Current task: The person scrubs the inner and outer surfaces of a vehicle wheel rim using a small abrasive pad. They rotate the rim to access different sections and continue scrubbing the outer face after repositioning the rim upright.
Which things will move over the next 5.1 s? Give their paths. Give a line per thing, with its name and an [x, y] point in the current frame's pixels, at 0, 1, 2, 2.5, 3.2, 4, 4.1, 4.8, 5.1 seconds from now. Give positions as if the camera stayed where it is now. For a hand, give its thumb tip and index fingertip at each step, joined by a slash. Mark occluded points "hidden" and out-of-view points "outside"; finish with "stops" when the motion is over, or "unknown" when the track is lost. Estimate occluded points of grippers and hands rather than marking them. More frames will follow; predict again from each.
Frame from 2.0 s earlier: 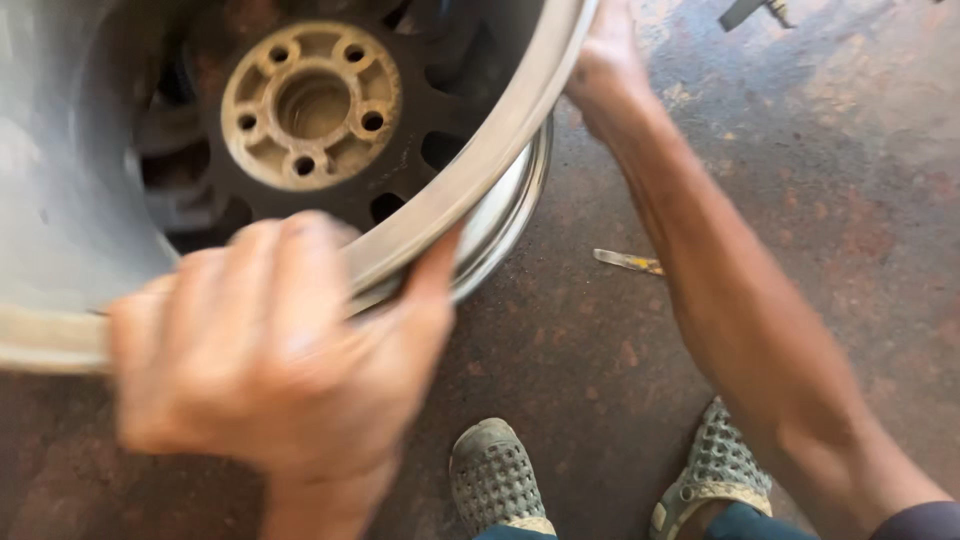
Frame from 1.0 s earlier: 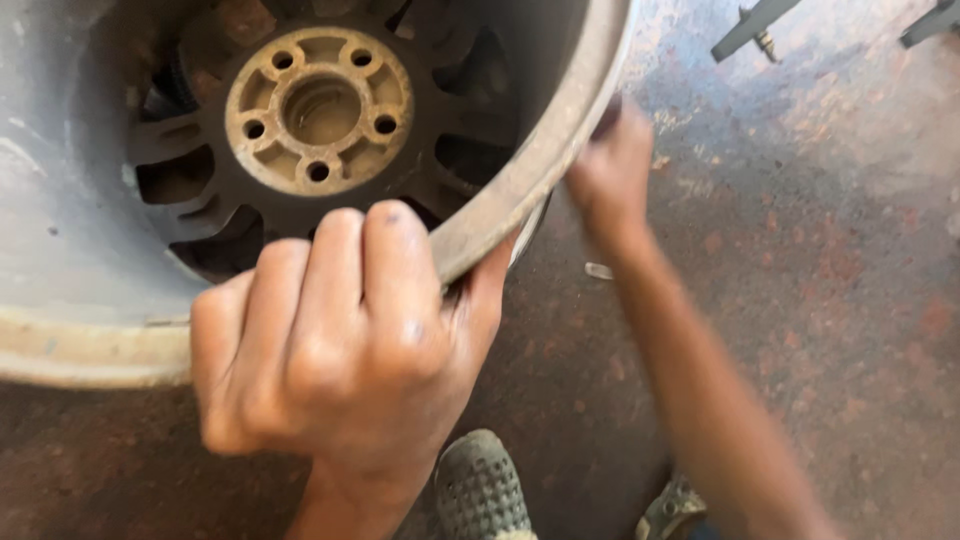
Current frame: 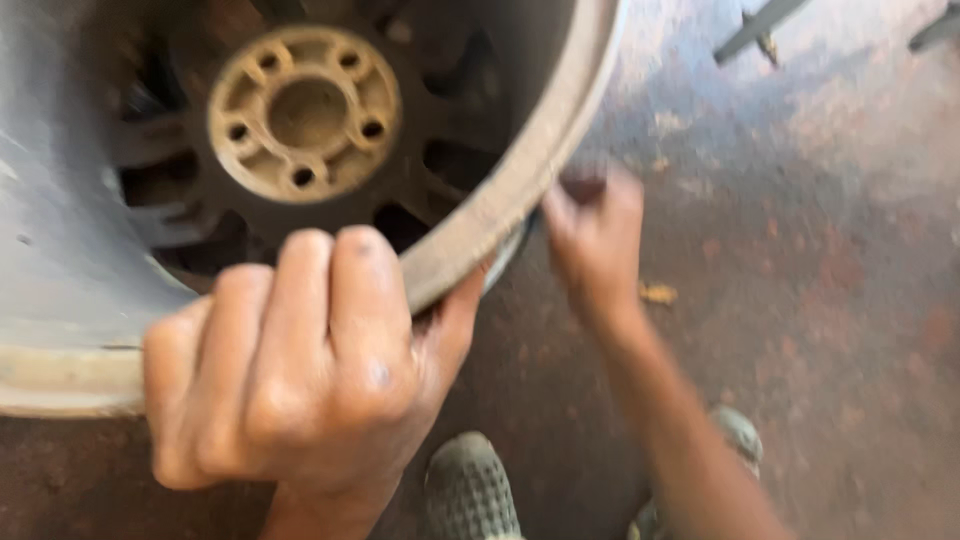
silver alloy wheel rim: [305, 114] [267, 125] [266, 131] [274, 136] [274, 134] [256, 118] [265, 126] [292, 100] [312, 100]
maroon sandpaper with blue backing: [582, 187] [540, 222] hidden hidden [542, 223] [511, 198] [520, 151] [541, 189] [548, 203]
left hand: [473, 220]/[360, 329] [420, 231]/[307, 340] [454, 225]/[306, 352] [457, 237]/[323, 324] [434, 238]/[308, 311] [412, 239]/[287, 332] [424, 245]/[296, 340] [330, 341]/[226, 361] [363, 344]/[244, 311]
right hand: [534, 159]/[550, 163] [508, 201]/[518, 216] [522, 104]/[519, 100] [524, 92]/[528, 62] [514, 192]/[523, 200] [520, 199]/[512, 153] [524, 166]/[514, 114] [525, 197]/[518, 150] [527, 171]/[523, 124]

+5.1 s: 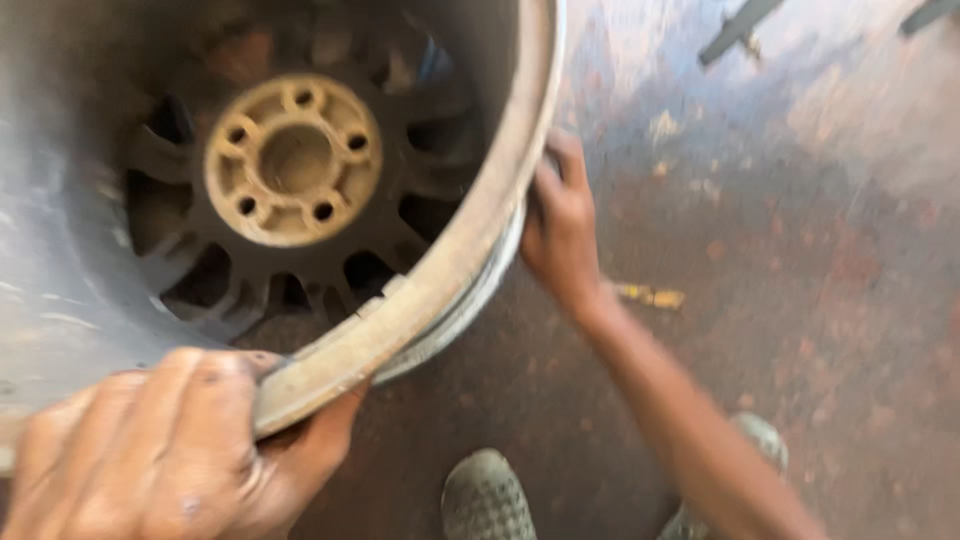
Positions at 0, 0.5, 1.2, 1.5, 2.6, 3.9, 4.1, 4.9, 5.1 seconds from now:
silver alloy wheel rim: [294, 159] [257, 201] [259, 194] [268, 188] [291, 152] [254, 159] [254, 163] [248, 161] [239, 155]
maroon sandpaper with blue backing: [540, 229] [554, 253] hidden hidden [589, 190] [568, 189] [565, 189] [575, 152] [549, 222]
left hand: [345, 381]/[234, 356] [387, 341]/[250, 415] [402, 332]/[264, 407] [406, 336]/[274, 403] [381, 333]/[250, 366] [414, 304]/[274, 364] [415, 301]/[275, 359] [414, 280]/[275, 360] [407, 280]/[268, 340]
right hand: [522, 195]/[513, 153] [527, 250]/[557, 215] [518, 147]/[509, 133] [524, 159]/[513, 142] [560, 180]/[560, 169] [539, 140]/[535, 135] [531, 172]/[529, 152] [529, 148]/[535, 140] [514, 189]/[532, 190]

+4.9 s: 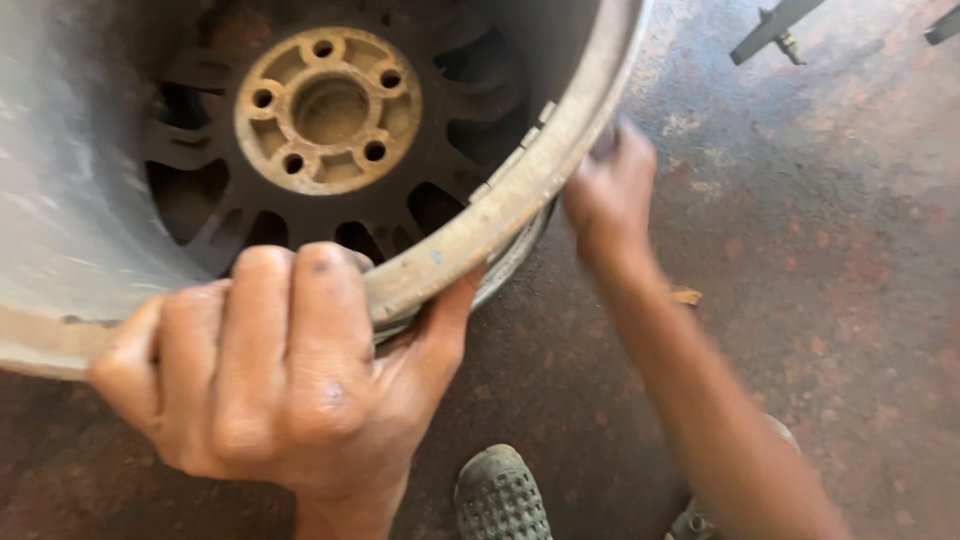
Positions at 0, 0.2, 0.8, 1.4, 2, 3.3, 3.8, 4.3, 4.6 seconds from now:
silver alloy wheel rim: [329, 111] [321, 104] [322, 121] [329, 124] [334, 124] [360, 107] [362, 116] [323, 126] [308, 128]
maroon sandpaper with blue backing: [603, 144] [575, 212] [579, 215] [581, 221] [590, 162] [573, 263] hidden hidden hidden
left hand: [483, 240]/[336, 321] [478, 239]/[330, 301] [493, 241]/[341, 288] [490, 248]/[343, 308] [488, 244]/[339, 310] [455, 274]/[321, 340] [475, 264]/[332, 321] [370, 310]/[203, 363] [467, 205]/[334, 318]
right hand: [558, 138]/[562, 132] [543, 177]/[559, 181] [535, 199]/[544, 199] [537, 216]/[544, 229] [548, 166]/[553, 156] [544, 239]/[547, 205] [567, 159]/[562, 139] [543, 195]/[538, 167] [526, 242]/[526, 215]

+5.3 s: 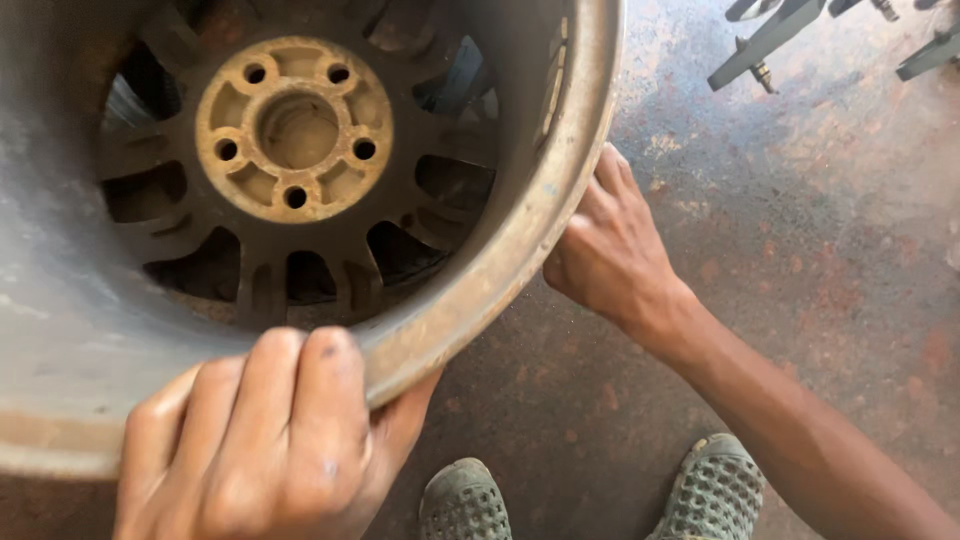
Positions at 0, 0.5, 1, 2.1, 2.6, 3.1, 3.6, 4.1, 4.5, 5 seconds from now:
silver alloy wheel rim: [295, 131] [283, 138] [284, 146] [281, 173] [299, 170] [321, 139] [298, 193] [290, 169] [282, 170] [305, 159]
maroon sandpaper with blue backing: hidden hidden hidden hidden hidden [598, 195] [584, 200] [571, 205] [558, 203] [584, 209]
left hand: [434, 355]/[327, 390] [474, 262]/[313, 361] [474, 265]/[318, 355] [439, 269]/[307, 384] [443, 277]/[317, 373] [389, 317]/[232, 392] [470, 257]/[328, 360] [485, 262]/[331, 367] [482, 255]/[329, 360] [499, 271]/[333, 372]
right hand: [553, 232]/[534, 187] [550, 180]/[541, 160] [544, 130]/[530, 122] [514, 279]/[524, 216] [556, 176]/[537, 143] [588, 206]/[544, 174] [551, 170]/[519, 161] [586, 217]/[576, 185] [539, 190]/[558, 174] [539, 193]/[564, 173]

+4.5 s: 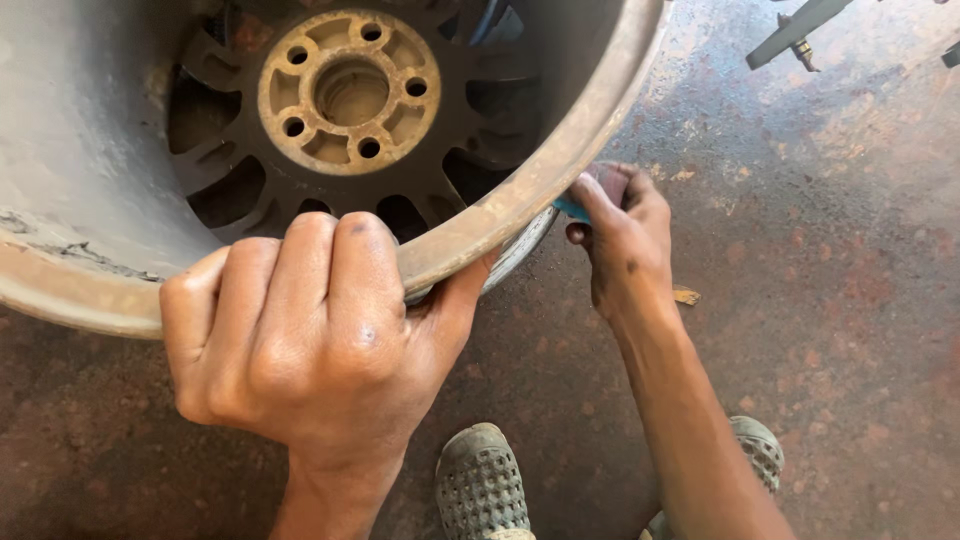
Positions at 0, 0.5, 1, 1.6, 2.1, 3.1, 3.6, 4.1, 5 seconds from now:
silver alloy wheel rim: [350, 93] [369, 89] [368, 97] [355, 111] [360, 112] [361, 77] [357, 78] [361, 75] [372, 51]
maroon sandpaper with blue backing: [597, 191] [623, 198] [599, 239] [572, 286] [632, 150] [621, 189] [620, 176] [619, 163] [710, 241]
left hand: [529, 208]/[365, 292] [544, 227]/[367, 304] [544, 228]/[374, 304] [555, 227]/[391, 290] [540, 236]/[385, 330] [487, 223]/[341, 290] [504, 233]/[348, 302] [473, 260]/[343, 311] [555, 312]/[567, 275]
right hand: [580, 174]/[601, 163] [581, 177]/[608, 160] [611, 81]/[619, 50] [553, 227]/[579, 221] [583, 152]/[607, 128] [572, 176]/[599, 159] [586, 118]/[603, 95] [570, 149]/[589, 101] [730, 234]/[719, 221]

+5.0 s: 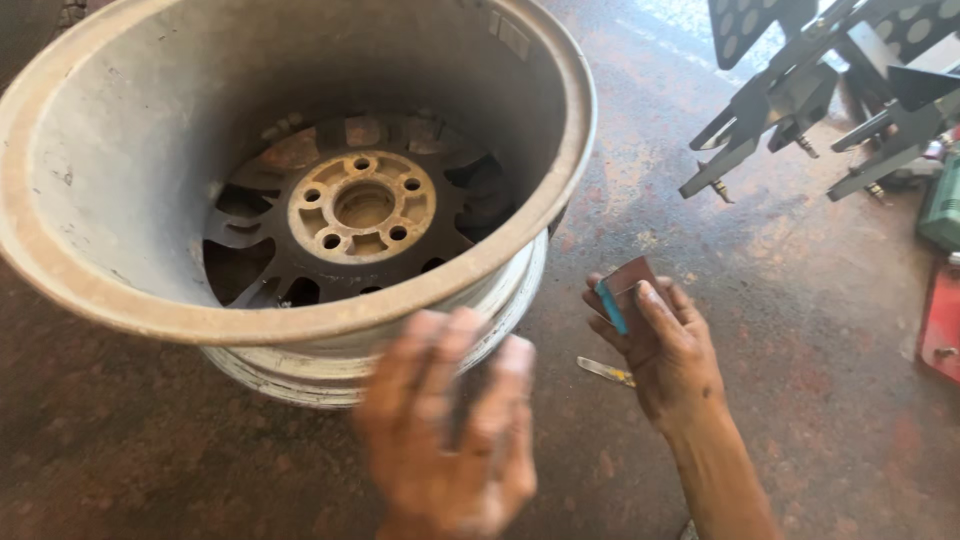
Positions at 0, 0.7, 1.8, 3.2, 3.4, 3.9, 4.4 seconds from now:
maroon sandpaper with blue backing: [630, 295] [596, 310] [601, 328] [588, 299] [588, 292] [571, 338] [564, 309]
left hand: [513, 367]/[515, 341] [583, 335]/[579, 319] [576, 322]/[571, 312] [589, 326]/[581, 305] [577, 317]/[563, 289] [584, 349]/[574, 326] [560, 350]/[553, 349]
right hand: [642, 289]/[634, 279] [607, 346]/[609, 286] [600, 319]/[601, 299] [612, 295]/[606, 270] [608, 303]/[600, 277] [600, 340]/[592, 313] [592, 267]/[587, 263]

